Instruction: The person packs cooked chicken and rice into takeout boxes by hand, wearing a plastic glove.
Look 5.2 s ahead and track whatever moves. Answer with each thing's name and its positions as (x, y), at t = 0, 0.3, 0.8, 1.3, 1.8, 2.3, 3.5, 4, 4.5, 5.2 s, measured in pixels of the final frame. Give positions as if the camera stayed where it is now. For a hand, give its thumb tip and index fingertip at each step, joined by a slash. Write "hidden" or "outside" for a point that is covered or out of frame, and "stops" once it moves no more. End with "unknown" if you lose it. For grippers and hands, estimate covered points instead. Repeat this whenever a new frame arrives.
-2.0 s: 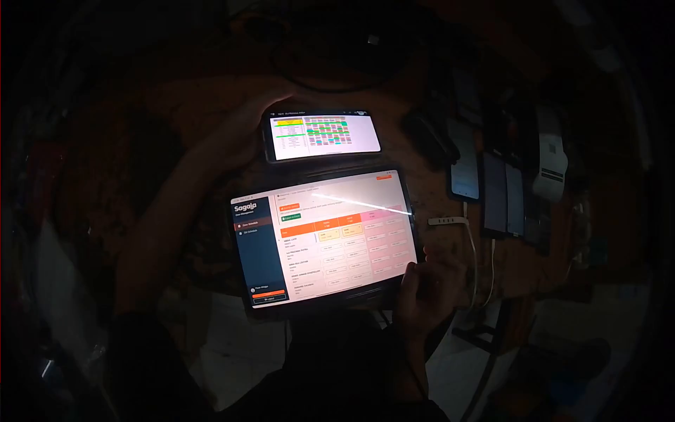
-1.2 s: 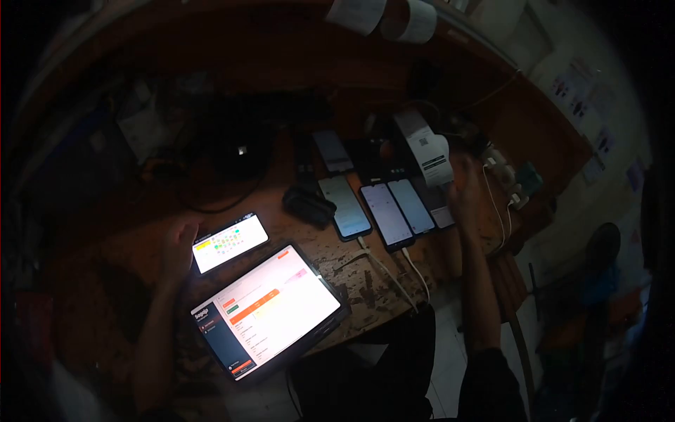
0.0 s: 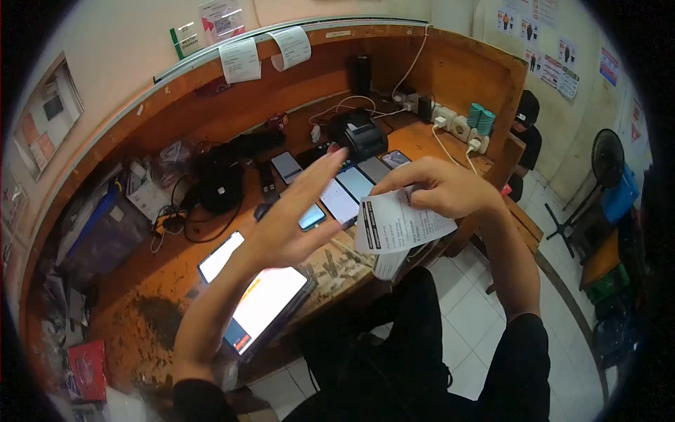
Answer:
long printed order receipt: (388, 265) (375, 297) (349, 269) (278, 179) (257, 121) (234, 137) (433, 121) (625, 161) (641, 184) hidden
printed receipt copy: (401, 223) (471, 245) (397, 255) (345, 115) (338, 48) (343, 32) (348, 37) (348, 37) hidden hidden
left hand: (338, 221)/(341, 158) (432, 246)/(417, 244) (379, 222)/(373, 227) (290, 110)/(287, 119) (259, 67)/(259, 74) (221, 71)/(220, 79) (474, 72)/(473, 87) unknown
right hand: (415, 201)/(377, 192) (501, 228)/(473, 213) (400, 223)/(399, 217) (345, 83)/(347, 80) (345, 19)/(347, 19) (342, 15)/(347, 11) (482, 84)/(478, 88) (640, 172)/(635, 177) unknown

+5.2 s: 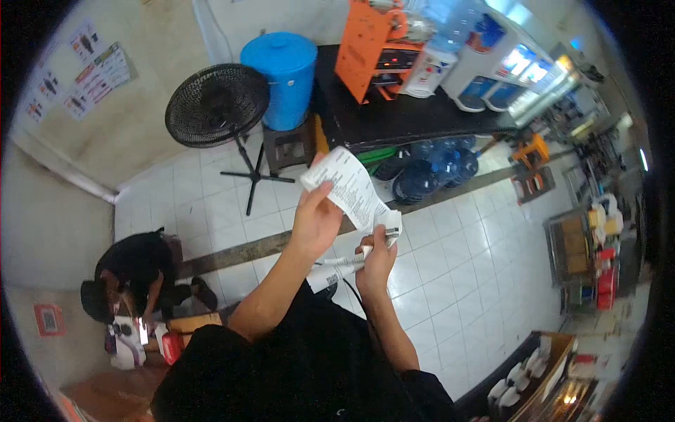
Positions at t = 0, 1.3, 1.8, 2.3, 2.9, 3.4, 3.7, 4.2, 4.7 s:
long printed order receipt: (351, 191) hidden (332, 35) (350, 43) (485, 167) (522, 287) (530, 320) (530, 376) (534, 390)
right hand: (381, 224)/(376, 226) (386, 177)/(387, 178) (374, 178)/(371, 179) (404, 182)/(399, 185) (527, 173)/(542, 164) (548, 310)/(549, 306) (549, 344)/(547, 340) (547, 393)/(545, 393) (541, 414)/(541, 413)

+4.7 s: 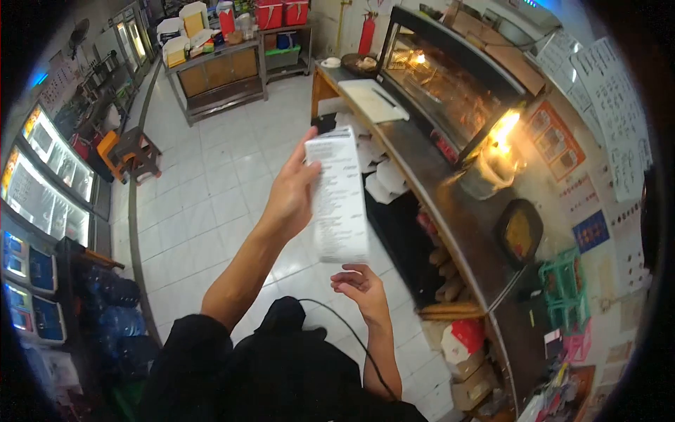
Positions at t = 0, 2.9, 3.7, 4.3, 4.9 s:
long printed order receipt: (337, 195) (444, 44) stops
red and white takeout box: hidden hidden (210, 40) (209, 41) (218, 27)
left hand: (320, 161)/(319, 134) (253, 71)/(253, 74) (228, 65)/(229, 67) (211, 40)/(212, 39) (220, 24)/(223, 23)
right hand: (341, 284)/(344, 268) (261, 54)/(262, 53) (275, 59)/(277, 60) (224, 39)/(224, 40) (222, 24)/(228, 22)

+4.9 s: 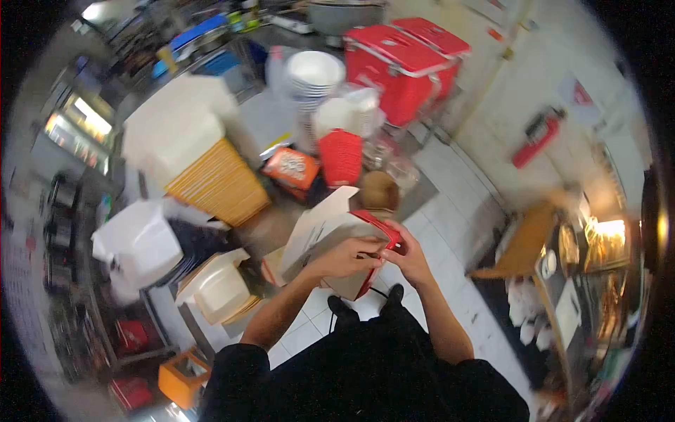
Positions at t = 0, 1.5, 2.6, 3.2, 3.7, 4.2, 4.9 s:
red and white takeout box: (337, 245) (588, 302) (586, 343) (591, 327) (582, 334) stops
red and white takeout box: (364, 258) (579, 308) (581, 361) (587, 357) (584, 347) stops
left hand: (379, 262)/(388, 251) (598, 308)/(599, 308) (592, 362)/(590, 361) (593, 347)/(595, 344) (569, 381)/(570, 379) (538, 379)/(536, 377) (521, 333)/(519, 329)
right hand: (382, 252)/(388, 221) (541, 343)/(540, 343) (591, 362)/(591, 362) (592, 371)/(588, 373) (530, 397)/(524, 399) (509, 402)/(505, 403) (504, 385)/(502, 386)

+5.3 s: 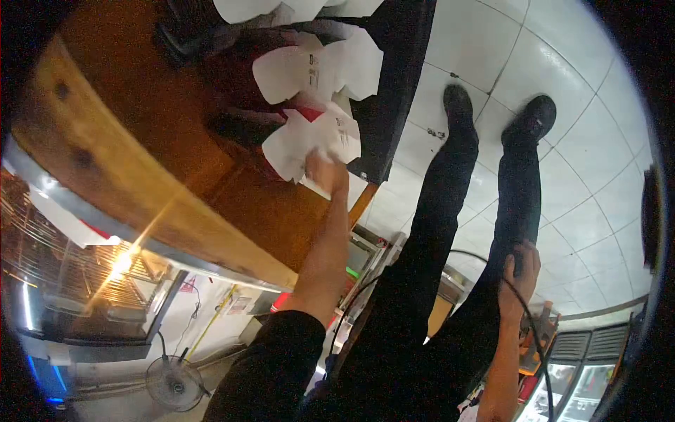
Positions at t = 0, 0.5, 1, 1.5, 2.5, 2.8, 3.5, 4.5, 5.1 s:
red and white takeout box: (290, 74) (285, 69) (287, 69) (301, 71) outside hidden hidden hidden hidden
red and white takeout box: hidden hidden hidden hidden (570, 338) outside hidden hidden hidden
left hand: (329, 153)/(316, 151) (262, 88)/(249, 87) (259, 77)/(255, 78) (271, 78)/(261, 74) outside unknown
right hand: (511, 257)/(519, 249) (474, 272)/(479, 266) (476, 270)/(480, 269) (470, 269)/(475, 267) unknown

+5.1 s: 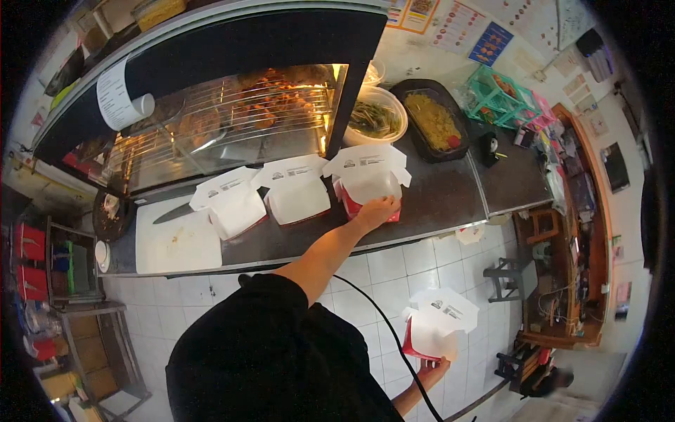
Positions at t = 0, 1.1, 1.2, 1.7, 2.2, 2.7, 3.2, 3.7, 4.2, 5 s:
red and white takeout box: (436, 326) (241, 250) (221, 255) (147, 295) hidden hidden hidden hidden hidden hidden
red and white takeout box: (422, 346) (391, 224) (390, 233) (137, 264) (89, 288) (86, 363) (70, 377) stops
left hand: (394, 209)/(394, 204) (269, 279)/(272, 268) (258, 286)/(257, 270) (103, 316)/(109, 303) (67, 334)/(69, 333) (67, 375)/(69, 376) unknown
right hand: (446, 357)/(450, 351) (400, 251)/(403, 241) (393, 265)/(393, 251) (126, 287)/(130, 260) (59, 309)/(53, 292) (51, 355)/(45, 346) (63, 288)/(66, 281) (49, 265)/(50, 263) (50, 285)/(53, 283) unknown

